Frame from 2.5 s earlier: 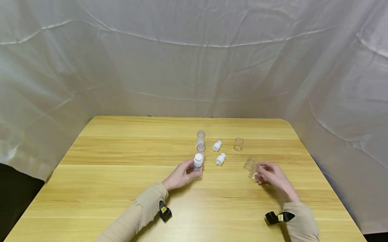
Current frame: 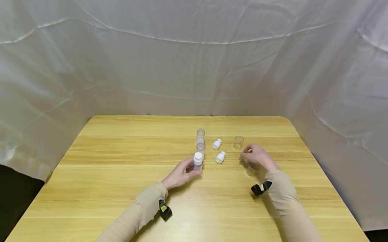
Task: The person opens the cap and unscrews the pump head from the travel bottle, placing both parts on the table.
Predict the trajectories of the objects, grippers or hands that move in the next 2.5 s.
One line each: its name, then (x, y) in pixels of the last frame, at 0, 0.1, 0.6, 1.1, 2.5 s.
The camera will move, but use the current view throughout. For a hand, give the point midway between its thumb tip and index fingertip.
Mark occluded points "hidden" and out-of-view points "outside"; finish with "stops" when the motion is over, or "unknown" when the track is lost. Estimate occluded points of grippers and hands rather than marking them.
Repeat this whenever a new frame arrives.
clear plastic cap: (244, 159) (244, 159) (244, 151) (243, 155) (243, 155)
right hand: (244, 153) (244, 151) (243, 148) (241, 151) (204, 161)

